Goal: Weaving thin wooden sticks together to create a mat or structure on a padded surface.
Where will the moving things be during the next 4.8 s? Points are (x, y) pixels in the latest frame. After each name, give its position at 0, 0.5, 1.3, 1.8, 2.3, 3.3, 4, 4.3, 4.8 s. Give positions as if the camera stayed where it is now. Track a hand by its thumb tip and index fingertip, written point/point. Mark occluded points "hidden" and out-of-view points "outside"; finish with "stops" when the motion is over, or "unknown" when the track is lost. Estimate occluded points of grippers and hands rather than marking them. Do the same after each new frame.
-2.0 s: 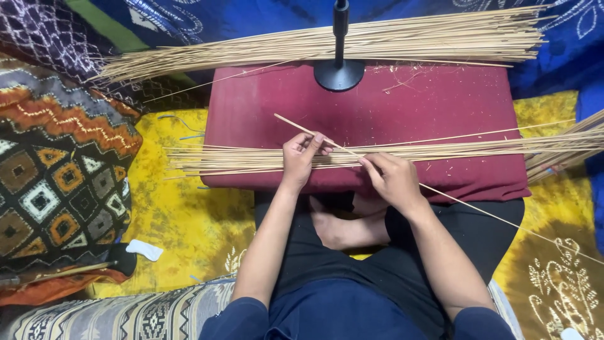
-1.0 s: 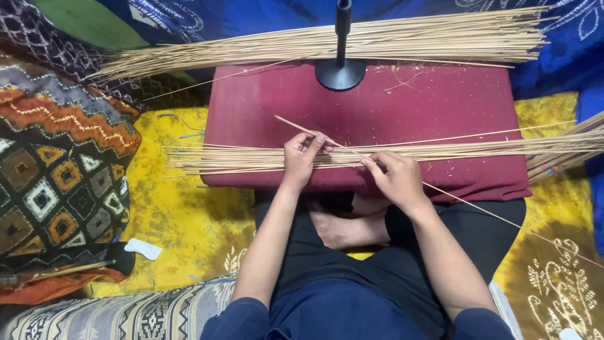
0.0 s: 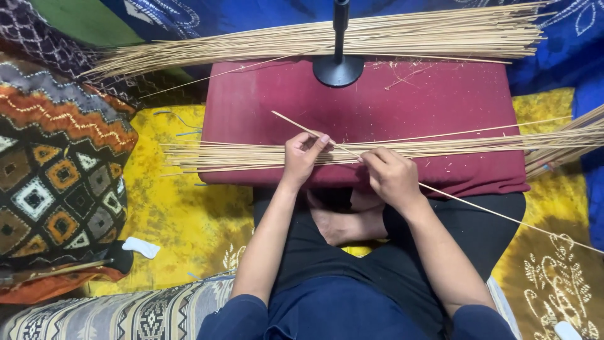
single thin wooden stick: (444, 194) (446, 199) (443, 205) (438, 204) (438, 181) (455, 175) (478, 175) (474, 158) (475, 97)
left hand: (329, 136)/(329, 136) (330, 138)/(329, 141) (331, 137)/(329, 140) (324, 133)/(325, 137) (312, 128)/(309, 125) (318, 130)/(308, 116) (361, 179)/(367, 174) (370, 191)/(374, 185) (350, 179)/(358, 175)
right hand: (369, 160)/(362, 160) (371, 169)/(362, 162) (371, 166)/(366, 164) (363, 162)/(359, 158) (377, 153)/(371, 153) (446, 176)/(448, 159) (455, 178)/(447, 168) (422, 169)/(417, 160) (371, 161)/(360, 162)

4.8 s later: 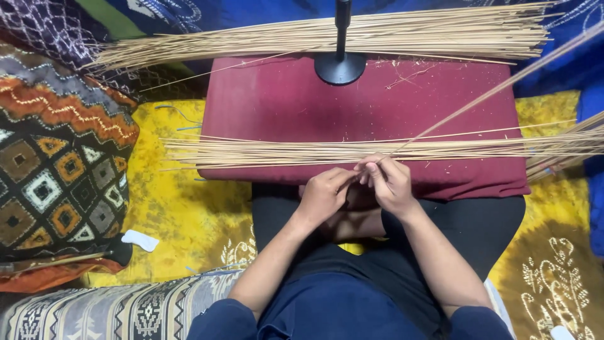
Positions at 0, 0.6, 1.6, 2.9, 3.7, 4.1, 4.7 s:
single thin wooden stick: (479, 99) (476, 101) (468, 138) (472, 183) (470, 163) (470, 160) (470, 157)
left hand: (350, 179)/(358, 175) (351, 175)/(356, 169) (347, 177)/(359, 174) (342, 186)/(357, 183) (340, 184)/(354, 180) (342, 183)/(355, 180) (333, 179)/(344, 177)
right hand: (371, 162)/(360, 162) (382, 152)/(374, 149) (386, 163)/(378, 162) (424, 186)/(413, 178) (388, 172)/(387, 170) (384, 173)/(387, 170) (375, 168)/(374, 168)

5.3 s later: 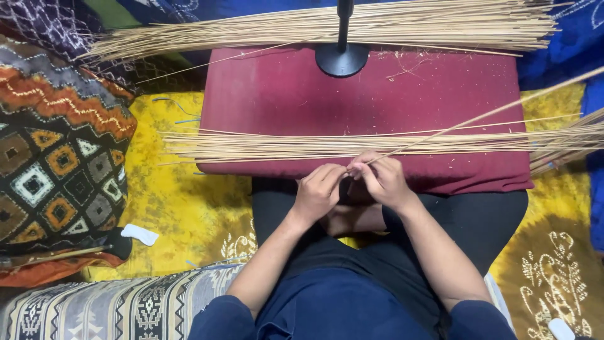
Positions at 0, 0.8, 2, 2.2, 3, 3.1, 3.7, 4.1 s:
single thin wooden stick: (477, 118) (458, 103) (472, 136) (470, 144) (471, 152) (471, 148) (483, 134) (490, 127)
right hand: (355, 160)/(353, 164) (354, 161)/(352, 166) (373, 159)/(371, 160) (372, 162)/(371, 163) (377, 167)/(375, 167) stops

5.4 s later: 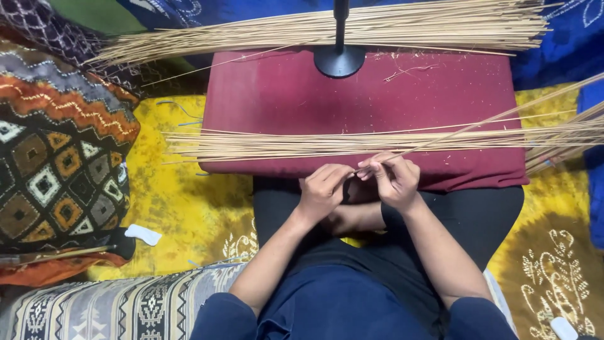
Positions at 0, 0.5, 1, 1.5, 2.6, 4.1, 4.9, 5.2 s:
single thin wooden stick: (479, 123) (472, 148) (471, 128) (472, 117) (444, 156) (375, 128) (334, 106) (327, 119)
left hand: (345, 170)/(355, 173) (345, 170)/(354, 173) (342, 169)/(352, 172) (340, 169)/(350, 172) (321, 156)/(324, 158) (303, 123)/(309, 125) (288, 109)/(288, 110) (301, 117)/(300, 117)
right hand: (373, 162)/(370, 164) (370, 166)/(369, 169) (370, 161)/(367, 164) (365, 159)/(363, 163) (376, 157)/(377, 157) (473, 121)/(462, 136) (537, 119)/(553, 110) (450, 112)/(454, 108)

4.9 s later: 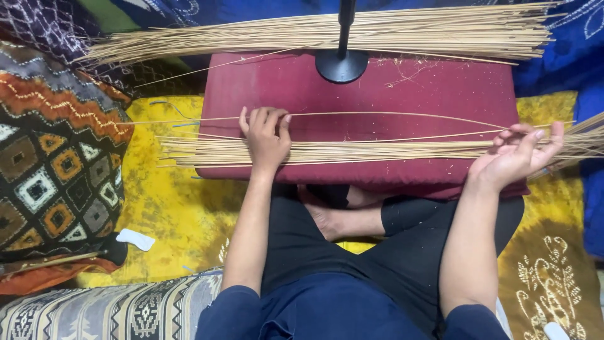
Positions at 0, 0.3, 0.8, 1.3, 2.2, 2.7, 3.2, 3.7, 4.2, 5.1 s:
single thin wooden stick: (335, 113) (327, 126) (328, 128) (321, 132) (328, 132) (379, 132) (393, 162) (403, 152) (413, 160) (399, 157)
left hand: (288, 115)/(288, 116) (302, 123)/(301, 124) (309, 129)/(308, 130) (310, 132)/(309, 134) (308, 129)/(309, 132) (309, 130)/(312, 131) (309, 137)/(320, 141) (306, 137)/(319, 139) (300, 133)/(311, 133) (314, 146)/(304, 144)
right hand: (538, 131)/(554, 123) (452, 122)/(456, 118) (465, 124)/(471, 117) (456, 127)/(480, 117) (441, 128)/(442, 132) (466, 130)/(466, 132) (358, 150)/(356, 151) (367, 147)/(363, 147) (376, 150)/(374, 150) (369, 151)/(361, 146)

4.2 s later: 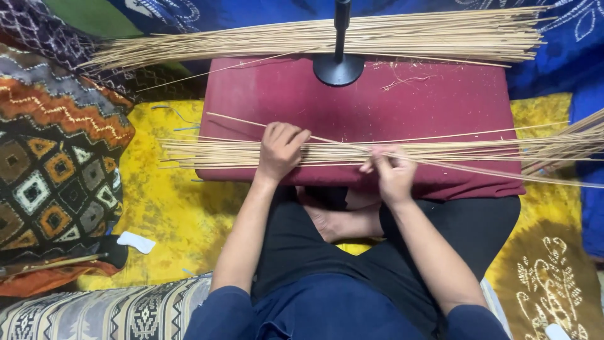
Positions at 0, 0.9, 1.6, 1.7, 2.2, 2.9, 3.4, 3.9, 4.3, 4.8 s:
single thin wooden stick: (411, 160) (397, 156) (378, 139) (376, 138) (368, 134) hidden hidden hidden hidden hidden
small bundle of thin wooden sticks: (381, 153) (381, 153) (381, 153) (381, 153) (381, 153) (376, 152) (377, 155) (365, 153) (373, 156) (380, 156)
left hand: (298, 134)/(310, 134) (313, 146)/(303, 145) (305, 130)/(293, 143) (305, 130)/(294, 145) (308, 130)/(292, 144) (321, 146)/(308, 142) (321, 162)/(308, 149) (316, 154)/(311, 148) stops
right hand: (374, 150)/(372, 150) (367, 151)/(359, 147) (398, 133)/(388, 137) (400, 133)/(392, 134) (490, 125)/(486, 128) (360, 162)/(357, 142) (361, 158)/(359, 153) stops

